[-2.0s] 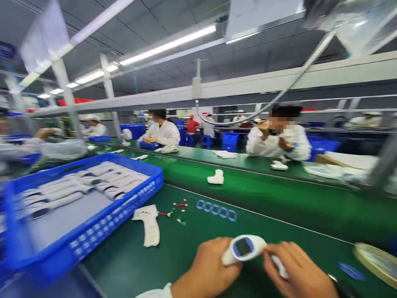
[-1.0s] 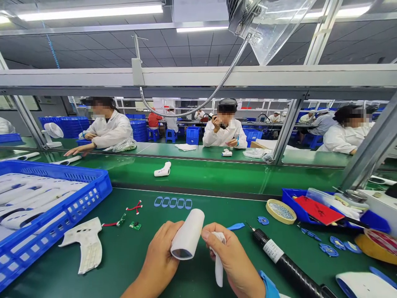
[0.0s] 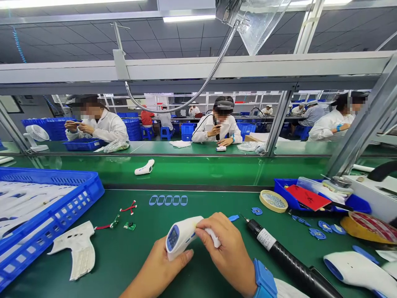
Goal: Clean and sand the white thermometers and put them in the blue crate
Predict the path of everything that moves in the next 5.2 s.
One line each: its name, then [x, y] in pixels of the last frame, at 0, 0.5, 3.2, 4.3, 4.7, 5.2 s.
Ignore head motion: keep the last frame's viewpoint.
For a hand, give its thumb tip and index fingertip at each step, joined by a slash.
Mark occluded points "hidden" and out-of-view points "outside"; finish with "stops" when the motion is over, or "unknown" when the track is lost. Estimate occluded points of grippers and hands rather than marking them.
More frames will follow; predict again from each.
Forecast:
white infrared thermometer: [184, 236] [183, 237] [183, 247] [171, 236] [169, 235] [168, 233]
white cleaning wipe: [213, 238] [212, 234] hidden [188, 218] [189, 233] [184, 236]
left hand: [193, 250]/[194, 243] [192, 252]/[195, 231] [196, 257]/[189, 246] [182, 239]/[182, 238] [182, 239]/[183, 232] [181, 238]/[181, 231]
right hand: [201, 228]/[198, 231] [203, 228]/[202, 237] outside [185, 218]/[180, 224] [182, 219]/[178, 225] [179, 221]/[175, 228]

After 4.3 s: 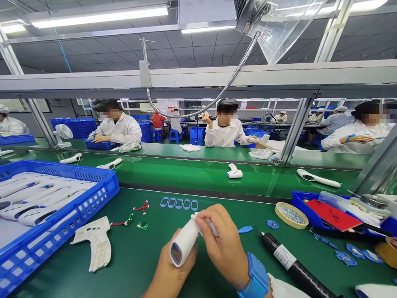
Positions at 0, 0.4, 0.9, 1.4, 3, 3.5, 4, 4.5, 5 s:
white infrared thermometer: [185, 241] [183, 239] [183, 238] [181, 233] hidden hidden [185, 245] stops
white cleaning wipe: [205, 224] [206, 240] [201, 243] [202, 229] outside [376, 201] [288, 196] [189, 266] [200, 239]
right hand: [202, 225]/[197, 229] [199, 225]/[195, 230] [196, 226]/[192, 233] [197, 220]/[193, 227] [392, 185]/[396, 188] [368, 187]/[375, 190] [292, 185]/[291, 182] [199, 240]/[191, 244] [199, 234]/[192, 237]

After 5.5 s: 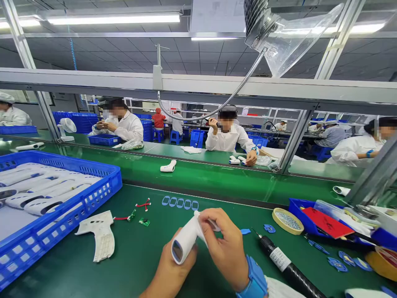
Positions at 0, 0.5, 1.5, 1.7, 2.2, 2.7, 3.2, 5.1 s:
white infrared thermometer: [185, 238] [185, 238] [185, 235] [185, 236] [183, 236] [183, 235] [180, 232] outside
white cleaning wipe: [203, 228] [191, 258] [219, 213] [215, 217] [202, 227] [187, 251] [200, 235] hidden
left hand: [197, 248]/[196, 244] [196, 247]/[195, 244] [195, 241]/[191, 244] [196, 242]/[190, 247] [196, 239]/[192, 239] [197, 247]/[194, 239] [195, 242]/[191, 240] outside
right hand: [202, 229]/[195, 231] [199, 233]/[192, 236] [218, 199]/[216, 197] [215, 201]/[214, 197] [201, 220]/[196, 216] [195, 231]/[186, 226] [200, 222]/[192, 219] unknown

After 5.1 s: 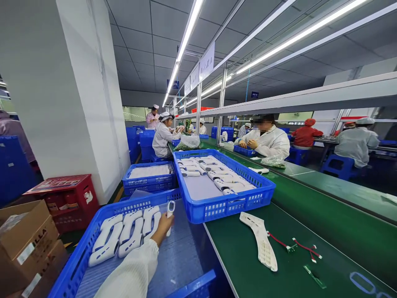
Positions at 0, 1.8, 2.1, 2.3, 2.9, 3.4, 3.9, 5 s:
white infrared thermometer: [191, 173] [191, 173] [194, 174] [192, 174] [248, 184] outside outside outside
left hand: [173, 210]/[172, 211] [196, 165]/[194, 161] [198, 170]/[196, 169] [198, 167]/[196, 167] [275, 202]/[283, 192] unknown

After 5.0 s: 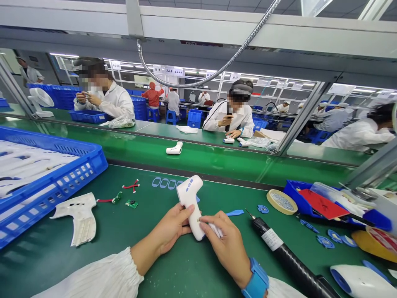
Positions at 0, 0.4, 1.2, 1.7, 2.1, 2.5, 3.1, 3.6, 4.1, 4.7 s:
white cleaning wipe: [214, 230] [212, 229] [224, 242] outside hidden [268, 275] [199, 223] [205, 234] [205, 237] [201, 247]
right hand: [204, 222]/[199, 219] [204, 221]/[201, 225] [217, 220]/[214, 227] outside outside [266, 248]/[255, 238] [195, 221]/[192, 221] [198, 224]/[195, 227] [198, 223]/[194, 227] [196, 230]/[192, 236]

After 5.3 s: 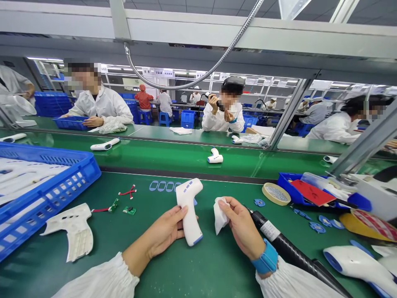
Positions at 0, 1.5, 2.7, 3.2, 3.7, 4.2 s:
white cleaning wipe: [220, 214] outside hidden outside stops
red sandpaper sheet: [313, 193] [313, 193] [307, 191] [227, 276] [210, 230] [202, 235]
right hand: [221, 201]/[219, 204] outside [313, 180]/[316, 182] [232, 251]/[219, 246] [210, 252]/[201, 224] [198, 248]/[191, 225]

